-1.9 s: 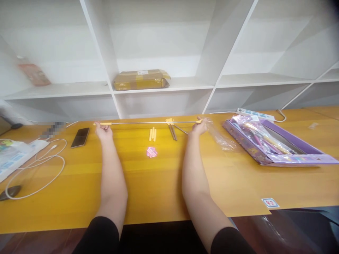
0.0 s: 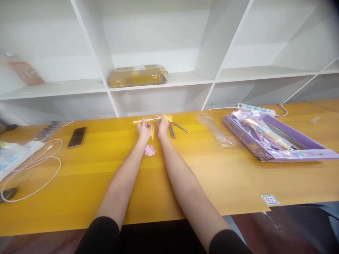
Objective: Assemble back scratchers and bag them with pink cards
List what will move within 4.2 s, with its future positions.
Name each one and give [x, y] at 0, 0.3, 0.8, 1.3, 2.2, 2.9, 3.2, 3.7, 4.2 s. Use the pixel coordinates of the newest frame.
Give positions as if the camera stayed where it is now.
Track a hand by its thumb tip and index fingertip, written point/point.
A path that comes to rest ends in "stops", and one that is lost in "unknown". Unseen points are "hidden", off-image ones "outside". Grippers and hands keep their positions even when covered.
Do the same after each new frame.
left hand: [143, 114]/[145, 120] [140, 114]/[144, 119] [103, 116]/[106, 120] [104, 115]/[108, 119] [129, 111]/[131, 116] [142, 114]/[146, 119] [139, 115]/[144, 119] [138, 114]/[143, 118] [100, 118]/[101, 121]
right hand: [164, 112]/[156, 116] [161, 112]/[154, 117] [190, 109]/[184, 112] [208, 110]/[201, 112] unknown

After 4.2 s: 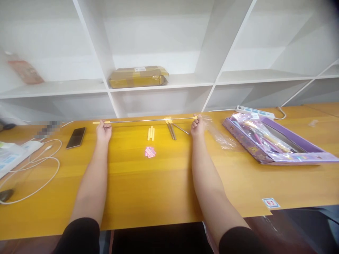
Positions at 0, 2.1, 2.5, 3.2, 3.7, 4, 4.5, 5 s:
yellow telescopic back scratcher: [148, 121] [152, 113] [158, 121] [116, 124] [120, 124] [135, 118] [148, 127] [141, 119]
clear plastic sleeve bag: hidden hidden hidden [212, 126] [218, 115] [192, 98] [142, 114] [110, 108]
left hand: [100, 119]/[101, 122] [138, 109]/[144, 113] [158, 122]/[155, 124] [118, 121]/[117, 122] [125, 119]/[120, 120] [141, 115]/[141, 118] [155, 121]/[152, 122] [136, 109]/[133, 111]

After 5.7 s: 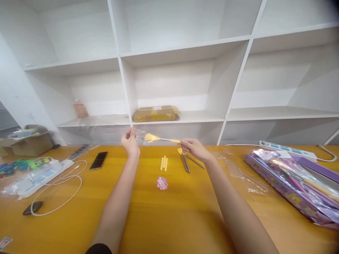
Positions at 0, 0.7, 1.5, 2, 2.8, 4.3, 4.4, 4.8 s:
yellow telescopic back scratcher: [165, 140] [163, 137] [155, 136] [148, 134] [153, 134] stops
clear plastic sleeve bag: [106, 134] [113, 130] [134, 132] [132, 130] [140, 129] [149, 133] [149, 133] [149, 129]
left hand: [133, 128]/[132, 130] [138, 126]/[135, 131] [162, 134]/[160, 135] [154, 130]/[153, 132] [159, 130]/[158, 132] [166, 134]/[162, 133] [167, 134]/[162, 133] [171, 138]/[168, 138]
right hand: [182, 140]/[182, 147] [180, 138]/[180, 144] [170, 140]/[168, 136] [169, 141]/[169, 140] [172, 144]/[176, 144] [176, 140]/[180, 146] [175, 140]/[180, 146] [172, 140]/[173, 149]

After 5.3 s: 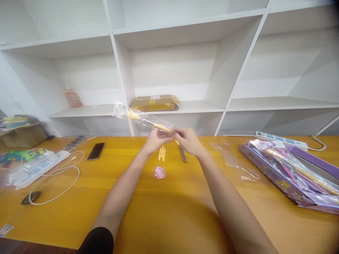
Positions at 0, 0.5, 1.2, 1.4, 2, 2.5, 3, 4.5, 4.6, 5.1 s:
yellow telescopic back scratcher: [150, 123] [151, 123] [153, 123] [153, 123] [154, 123] [150, 125] [151, 127] [170, 134] [173, 133] [156, 152]
clear plastic sleeve bag: [144, 119] [147, 120] [148, 118] [148, 118] [147, 118] [141, 119] [140, 123] [169, 131] [173, 129] [156, 149]
left hand: [175, 139]/[169, 130] [174, 136]/[169, 129] [176, 138]/[172, 130] [176, 140]/[172, 132] [176, 138]/[173, 135] [174, 137]/[173, 135] [174, 136]/[172, 129] unknown
right hand: [174, 135]/[171, 139] [177, 129]/[175, 127] [168, 134]/[174, 136] [169, 134]/[175, 136] [169, 136]/[175, 137] [169, 132]/[173, 136] [172, 127]/[172, 134] [168, 133]/[170, 140] [169, 133]/[171, 140] [155, 159]/[158, 157]

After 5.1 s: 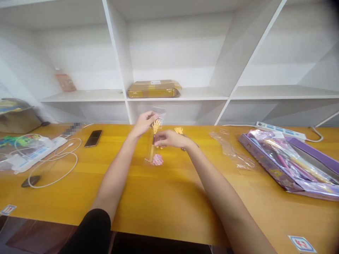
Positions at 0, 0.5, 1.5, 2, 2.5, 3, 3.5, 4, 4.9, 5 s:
yellow telescopic back scratcher: [154, 140] [152, 142] [145, 157] [155, 196] [154, 201] [154, 208] [156, 208] [154, 206] [156, 211] [156, 211]
clear plastic sleeve bag: [154, 137] [152, 138] [146, 153] [153, 196] [153, 201] [152, 209] [154, 210] [152, 207] [154, 210] [154, 211]
small pink card: hidden [158, 158] [162, 149] [176, 151] [174, 158] [161, 165] [164, 162] [165, 170] [165, 158] [165, 159]
left hand: [160, 115]/[159, 119] [158, 114]/[156, 117] [159, 131]/[155, 135] [161, 157]/[159, 159] [160, 156]/[160, 159] [160, 156]/[161, 162] [162, 161]/[165, 161] [161, 158]/[162, 162] [161, 156]/[167, 164] [161, 157]/[167, 164]
right hand: [153, 147]/[156, 145] [161, 164]/[162, 159] [166, 154]/[168, 155] [171, 155]/[172, 155] [173, 158]/[171, 158] [164, 168]/[164, 169] [165, 164]/[168, 167] [165, 171]/[168, 173] [169, 156]/[171, 158] [169, 156]/[171, 158]

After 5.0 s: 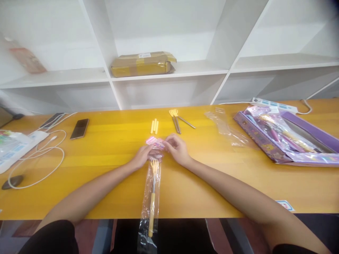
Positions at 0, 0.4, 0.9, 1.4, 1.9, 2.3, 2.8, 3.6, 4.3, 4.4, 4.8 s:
small pink card: [159, 145] [158, 145] [157, 147] [157, 149] [155, 153] [155, 154] [156, 154] [161, 147] [158, 148] stops
left hand: [155, 143]/[162, 149] [154, 143]/[161, 151] [153, 144]/[160, 146] [154, 146]/[161, 147] [155, 146]/[161, 145] [156, 144]/[162, 145] [157, 143]/[164, 144] [162, 153]/[165, 154] [162, 152]/[163, 156] [162, 152]/[163, 156] [162, 154]/[163, 159]
right hand: [163, 142]/[166, 143] [162, 143]/[164, 144] [162, 146]/[162, 146] [161, 147]/[162, 147] [160, 151]/[158, 150] [159, 154]/[156, 150] [160, 150]/[158, 141] [166, 141]/[166, 142] [162, 152]/[158, 151] [162, 152]/[160, 151] [162, 154]/[165, 155]

